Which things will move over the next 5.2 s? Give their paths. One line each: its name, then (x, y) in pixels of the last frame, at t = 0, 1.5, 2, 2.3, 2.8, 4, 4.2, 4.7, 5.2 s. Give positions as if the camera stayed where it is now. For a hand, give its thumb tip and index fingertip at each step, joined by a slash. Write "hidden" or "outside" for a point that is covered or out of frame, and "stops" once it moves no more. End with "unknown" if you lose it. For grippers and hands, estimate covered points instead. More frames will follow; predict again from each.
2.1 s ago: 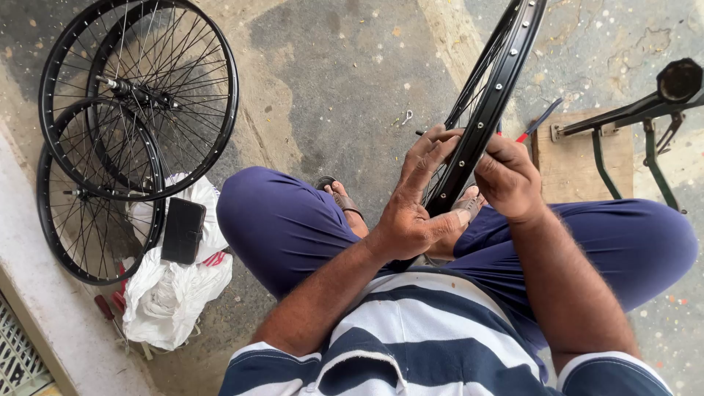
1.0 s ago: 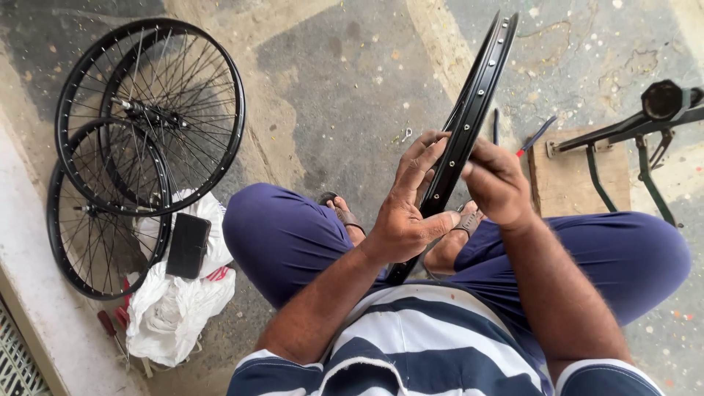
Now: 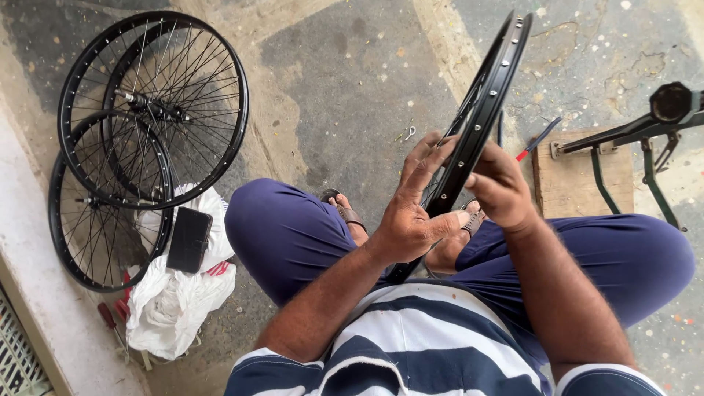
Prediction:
black spoked bicycle wheel: (466, 141) (472, 139) (475, 149) (464, 154) (471, 151) (465, 149) (476, 152) (474, 149) (472, 148)
left hand: (466, 216)/(455, 144) (448, 229)/(451, 151) (424, 170)/(452, 151) (444, 162)/(470, 167) (430, 152)/(460, 176) (436, 163)/(467, 169) (455, 163)/(473, 186) (397, 146)/(476, 170) (430, 173)/(457, 167)
right hand: (467, 179)/(453, 148) (473, 167)/(462, 151) (455, 171)/(477, 176) (458, 196)/(460, 159) (435, 174)/(454, 176) (458, 205)/(468, 165) (460, 202)/(448, 160) (443, 198)/(452, 173) (435, 175)/(475, 183)

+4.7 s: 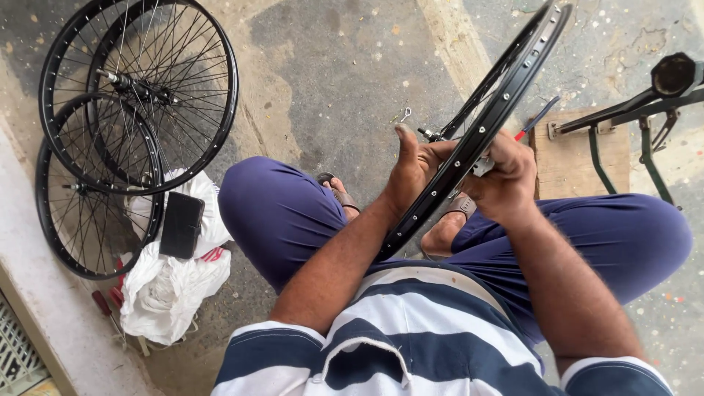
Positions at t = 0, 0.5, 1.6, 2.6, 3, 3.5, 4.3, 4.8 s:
small metal spoke wrench: (482, 166) (484, 169) (478, 174) (483, 161) (484, 155) (485, 146) (479, 162) (479, 161)
left hand: (396, 127)/(478, 152) (430, 155)/(458, 149) (415, 138)/(463, 163) (482, 198)/(446, 114) (486, 200)/(454, 114) (455, 194)/(454, 109) (450, 213)/(444, 134) (453, 208)/(439, 132)
right hand: (444, 180)/(454, 154) (436, 157)/(478, 165) (440, 144)/(474, 166) (455, 165)/(466, 142) (465, 166)/(470, 153) (487, 159)/(494, 146) (461, 145)/(482, 159) (477, 151)/(454, 124)

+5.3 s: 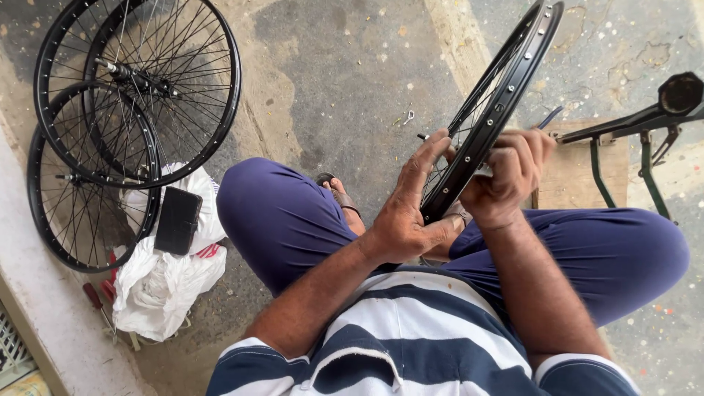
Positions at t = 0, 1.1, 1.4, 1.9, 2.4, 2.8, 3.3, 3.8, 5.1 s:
small metal spoke wrench: (484, 171) (482, 170) (494, 160) hidden hidden hidden (484, 172) hidden hidden
right hand: (456, 148)/(483, 162) (444, 150)/(480, 166) (463, 158)/(464, 141) (479, 151)/(461, 138) (482, 159)/(465, 146) (477, 151)/(456, 133) (446, 150)/(484, 166) (479, 151)/(459, 127) (479, 153)/(460, 127)

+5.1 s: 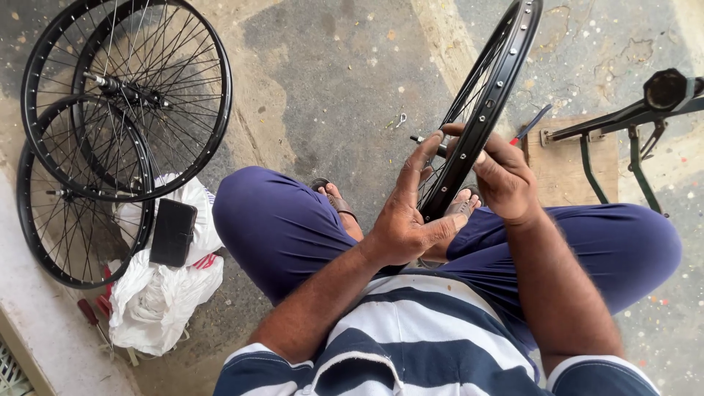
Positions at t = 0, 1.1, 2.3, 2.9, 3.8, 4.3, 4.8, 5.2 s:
black spoked bicycle wheel: (469, 130) (469, 134) (476, 137) (466, 134) (476, 125) (477, 132) (477, 132) (453, 129)
left hand: (461, 219)/(433, 136) (458, 219)/(459, 185) (444, 143)/(476, 141) (403, 125)/(469, 140) (442, 232)/(444, 163) (462, 220)/(454, 139) (466, 222)/(436, 129) (443, 211)/(435, 124)
right hand: (474, 154)/(454, 129) (475, 158)/(479, 149) (469, 163)/(478, 134) (454, 171)/(456, 132) (483, 130)/(480, 131) (466, 166)/(464, 145) (477, 169)/(445, 143) (448, 165)/(472, 180)

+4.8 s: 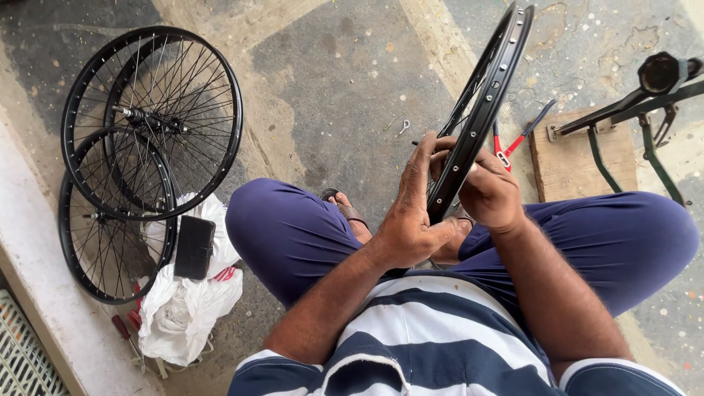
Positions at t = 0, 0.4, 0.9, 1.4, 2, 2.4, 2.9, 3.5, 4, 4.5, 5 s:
black spoked bicycle wheel: (466, 134) (445, 134) (452, 135) (440, 142) (449, 129) (448, 134) (450, 133) (438, 130) (433, 143) (420, 141) (453, 114)
left hand: (464, 223)/(425, 135) (440, 214)/(424, 131) (440, 218)/(410, 133) (459, 185)/(422, 106) (447, 193)/(429, 122) (451, 201)/(434, 128) (460, 201)/(426, 128) (456, 181)/(431, 103) (470, 156)/(439, 86) (397, 130)/(386, 138) (399, 124)/(399, 118)
right hand: (469, 171)/(437, 148) (444, 168)/(469, 182) (445, 179)/(441, 138) (442, 165)/(437, 155) (453, 167)/(457, 152) (453, 147)/(444, 138) (435, 147)/(459, 146) (448, 134)/(454, 123) (477, 102)/(480, 111) (436, 125)/(429, 134) (464, 106)/(452, 112)

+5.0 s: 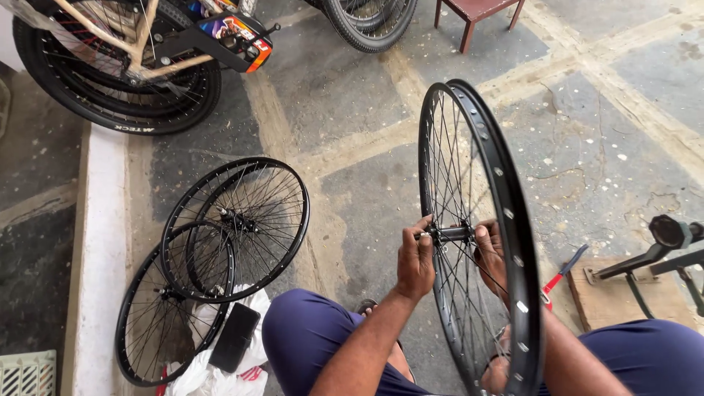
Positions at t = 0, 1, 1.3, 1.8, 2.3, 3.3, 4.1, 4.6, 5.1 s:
black spoked bicycle wheel: (471, 234) (457, 251) (455, 251) (454, 252) (441, 205) (342, 240) outside outside outside
left hand: (425, 236)/(426, 232) (426, 241)/(428, 257) (426, 242)/(429, 256) (427, 243)/(428, 256) (460, 236)/(439, 195) (310, 270)/(285, 238) outside outside outside
right hand: (480, 230)/(473, 234) (471, 249)/(467, 250) (471, 244)/(469, 252) (469, 243)/(467, 253) (459, 251)/(451, 256) (473, 242)/(477, 235) unknown

